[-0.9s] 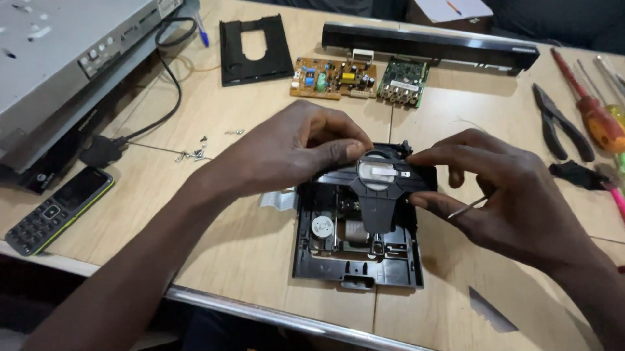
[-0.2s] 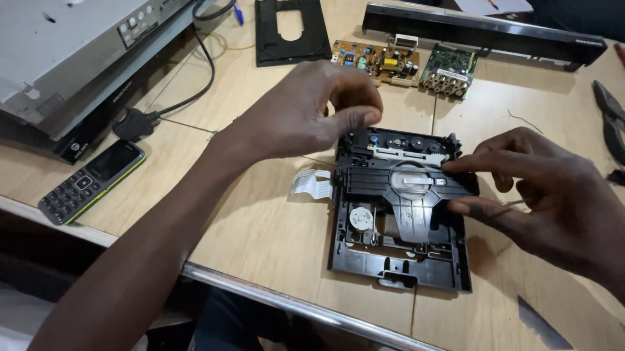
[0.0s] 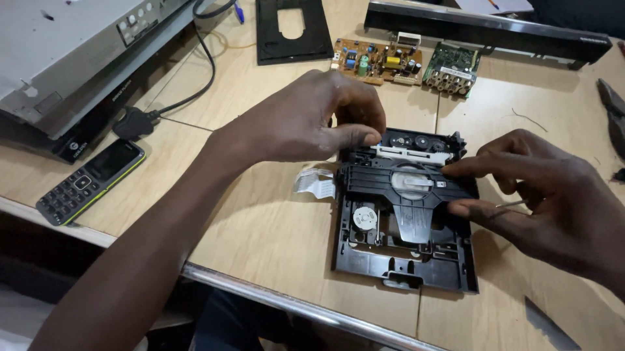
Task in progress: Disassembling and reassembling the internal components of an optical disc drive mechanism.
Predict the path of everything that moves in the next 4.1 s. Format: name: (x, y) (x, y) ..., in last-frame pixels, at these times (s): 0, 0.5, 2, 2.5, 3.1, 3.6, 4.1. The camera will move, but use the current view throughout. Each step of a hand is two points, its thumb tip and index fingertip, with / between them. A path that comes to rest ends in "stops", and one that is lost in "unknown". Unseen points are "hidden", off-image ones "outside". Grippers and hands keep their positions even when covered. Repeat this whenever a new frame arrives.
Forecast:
black T-shaped disc clamp bracket: (412, 191) (410, 187) (412, 181) (458, 145) (549, 153) (538, 162) (552, 163)
thin metal screwdriver shaft: (510, 205) (514, 201) (499, 203) (564, 173) (617, 147) (580, 158) (618, 150)
left hand: (377, 137)/(377, 137) (352, 138)/(367, 141) (352, 176)/(372, 152) (355, 138)/(369, 130) (261, 19)/(263, 17) (290, 69)/(286, 57) (299, 69)/(292, 55)
right hand: (456, 213)/(447, 169) (453, 207)/(448, 166) (449, 203)/(444, 164) (496, 172)/(495, 133) (588, 163)/(592, 149) (565, 177)/(577, 155) (579, 161)/(607, 147)

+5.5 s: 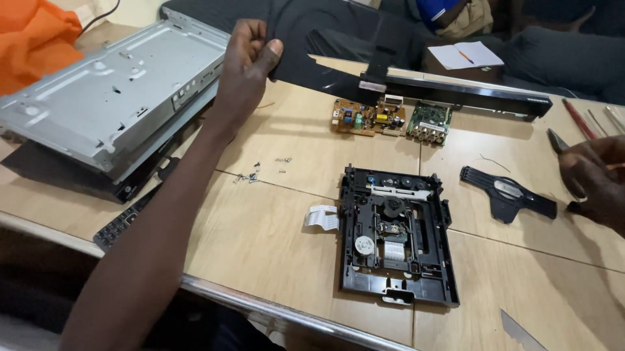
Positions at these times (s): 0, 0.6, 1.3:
black plastic disc tray: (332, 47) (393, 166) (406, 215)
left hand: (277, 41)/(264, 45) (361, 106)/(364, 99) (387, 155)/(394, 149)
right hand: (561, 157)/(565, 163) (461, 120)/(457, 123) (433, 188)/(425, 154)

